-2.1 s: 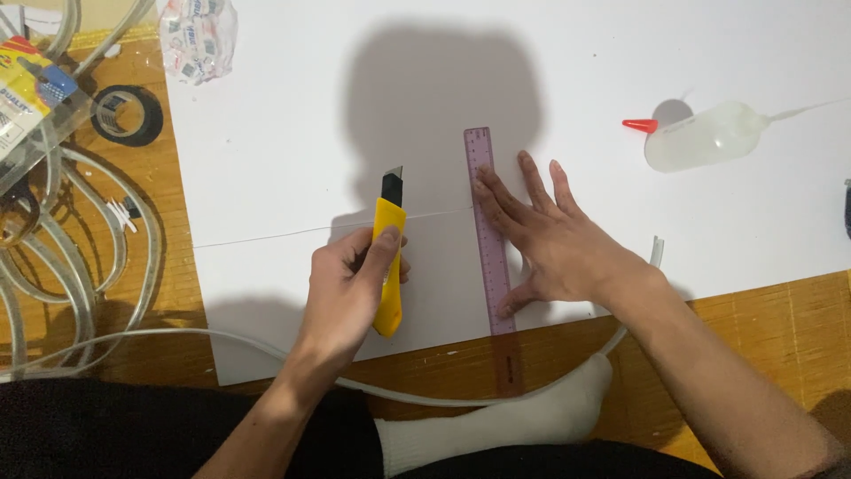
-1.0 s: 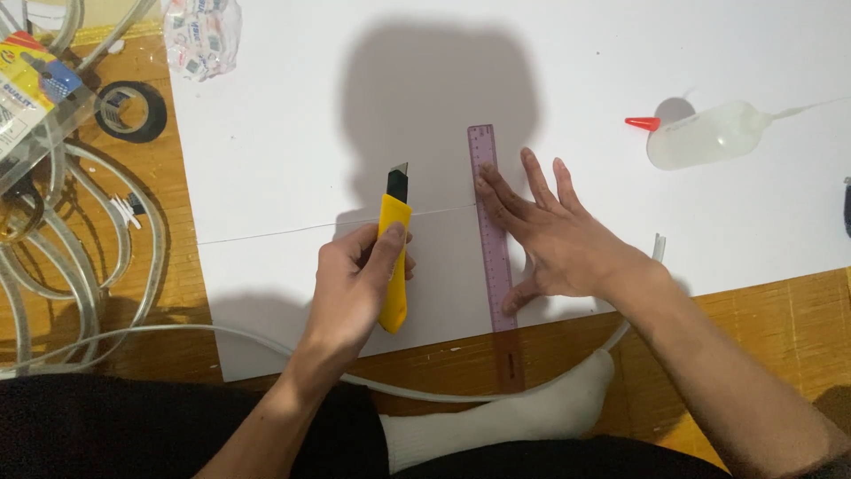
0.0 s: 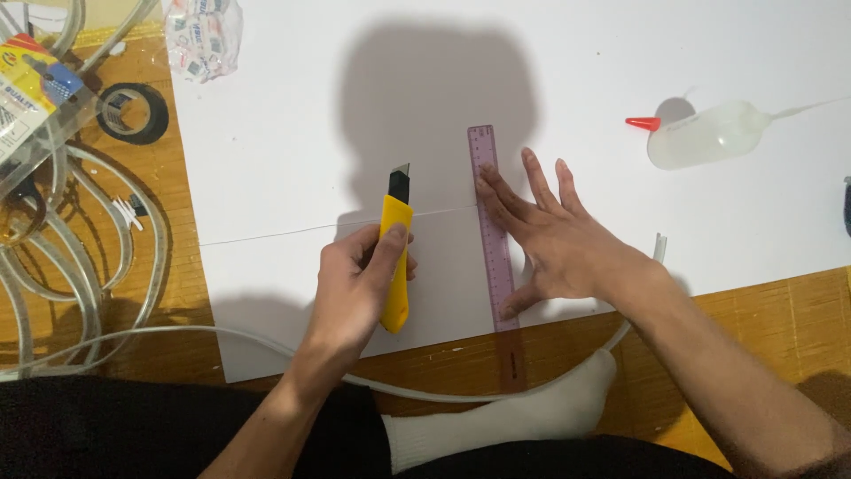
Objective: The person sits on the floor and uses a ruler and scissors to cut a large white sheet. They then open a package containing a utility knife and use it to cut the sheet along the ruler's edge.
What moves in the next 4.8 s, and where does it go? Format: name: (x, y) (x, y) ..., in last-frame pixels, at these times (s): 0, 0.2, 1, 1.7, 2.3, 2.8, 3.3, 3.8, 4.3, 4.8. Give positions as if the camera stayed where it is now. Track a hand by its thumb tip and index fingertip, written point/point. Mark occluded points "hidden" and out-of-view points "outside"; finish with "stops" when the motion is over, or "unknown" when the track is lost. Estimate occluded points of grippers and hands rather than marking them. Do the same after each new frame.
yellow utility knife: (396, 250) (396, 251) (475, 327) (448, 269) (408, 249) (484, 276) (489, 277) (491, 276) (491, 275) (496, 268)
left hand: (399, 228)/(415, 247) (399, 229)/(417, 249) (487, 326)/(489, 283) (450, 265)/(460, 285) (412, 229)/(426, 257) (485, 267)/(496, 282) (504, 262)/(499, 271) (506, 260)/(501, 268) (506, 259)/(502, 269) (506, 259)/(508, 272)
right hand: (506, 322)/(478, 182) (506, 323)/(478, 184) (522, 299)/(485, 189) (514, 322)/(480, 183) (511, 325)/(479, 181) (518, 300)/(481, 186) (519, 289)/(478, 189) (510, 295)/(479, 186) (514, 288)/(478, 187) (512, 258)/(477, 189)

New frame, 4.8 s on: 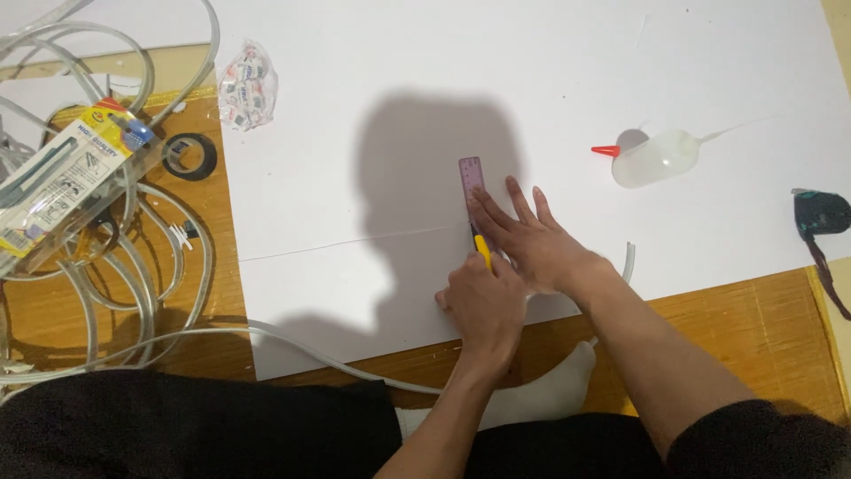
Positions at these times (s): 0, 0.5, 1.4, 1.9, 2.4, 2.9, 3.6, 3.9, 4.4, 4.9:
yellow utility knife: (488, 269) (489, 270) (490, 272) (490, 273) (495, 279) (497, 284) (503, 290) (503, 293) (507, 302) (510, 313)
left hand: (495, 260)/(499, 273) (493, 264)/(496, 278) (499, 264)/(495, 275) (496, 266)/(497, 279) (495, 273)/(499, 289) (498, 277)/(502, 294) (503, 280)/(511, 302) (501, 287)/(511, 313) (508, 295)/(518, 322) (513, 304)/(519, 326)
right hand: (507, 265)/(474, 207) (508, 265)/(474, 208) (508, 265)/(473, 209) (509, 273)/(473, 206) (513, 283)/(475, 202) (512, 284)/(475, 201) (514, 290)/(477, 197) (514, 291)/(478, 197) (514, 293)/(479, 196) (513, 301)/(479, 195)

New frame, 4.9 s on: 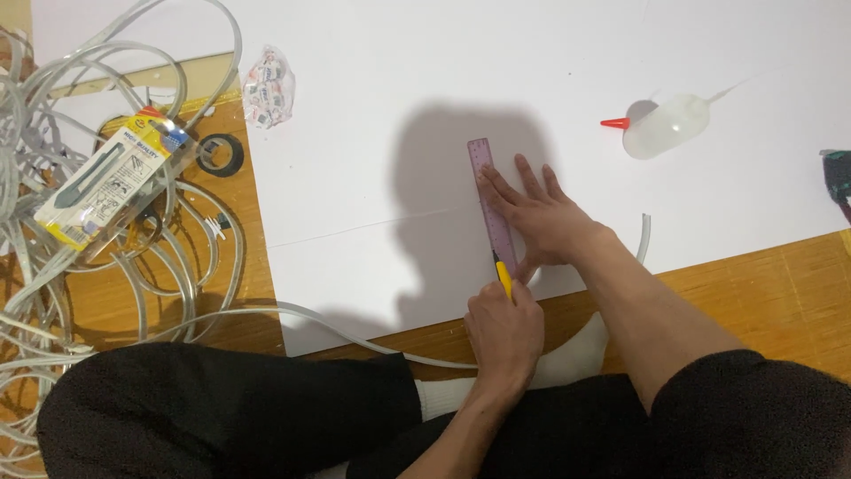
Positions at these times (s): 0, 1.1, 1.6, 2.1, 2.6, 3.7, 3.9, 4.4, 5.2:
yellow utility knife: (509, 293) (527, 313) (515, 327) (417, 261) (502, 326) (520, 327) (524, 328) (528, 331) (534, 348)
left hand: (510, 284)/(518, 306) (525, 306)/(535, 328) (513, 296)/(515, 321) (427, 273)/(430, 268) (509, 306)/(501, 318) (525, 309)/(517, 316) (528, 311)/(521, 318) (524, 308)/(522, 322) (531, 317)/(532, 337)

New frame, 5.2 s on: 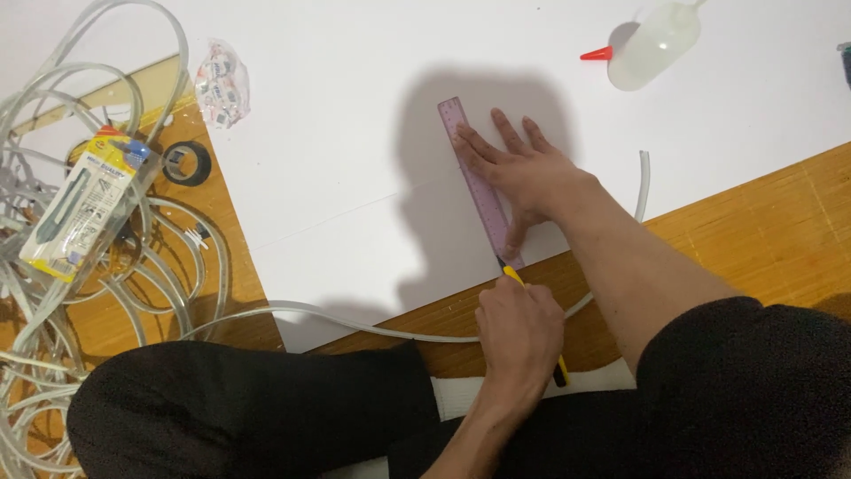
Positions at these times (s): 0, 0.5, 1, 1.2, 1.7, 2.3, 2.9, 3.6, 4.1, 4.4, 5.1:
yellow utility knife: (531, 315) (534, 324) (536, 326) (536, 329) (537, 330) (541, 332) (544, 328) (484, 227) (486, 222) (494, 221) (508, 252)
left hand: (522, 284)/(528, 304) (529, 288)/(528, 310) (535, 308)/(536, 328) (536, 311)/(537, 331) (538, 314)/(540, 336) (543, 314)/(545, 337) (545, 309)/(539, 326) (481, 204)/(488, 222) (484, 200)/(489, 218) (492, 197)/(490, 215) (498, 226)/(503, 246)
right hand: (518, 257)/(459, 146) (511, 263)/(457, 145) (520, 261)/(457, 141) (520, 261)/(458, 143) (521, 260)/(458, 142) (525, 258)/(460, 140) (527, 256)/(461, 139) (525, 228)/(459, 147) (525, 215)/(464, 149) (514, 215)/(463, 150) (524, 220)/(466, 150)

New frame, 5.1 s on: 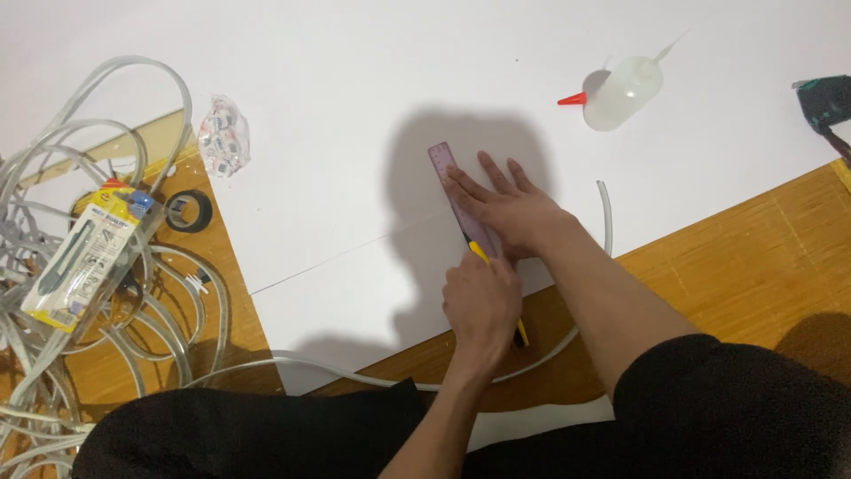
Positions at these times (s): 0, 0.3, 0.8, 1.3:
yellow utility knife: (495, 286) (507, 313) (520, 360) (519, 383)
left hand: (484, 262)/(490, 281) (498, 288)/(501, 309) (518, 336)/(512, 356) (517, 352)/(502, 365)
right hand: (511, 252)/(452, 187) (514, 273)/(453, 185) (513, 291)/(450, 179) (515, 291)/(450, 179)

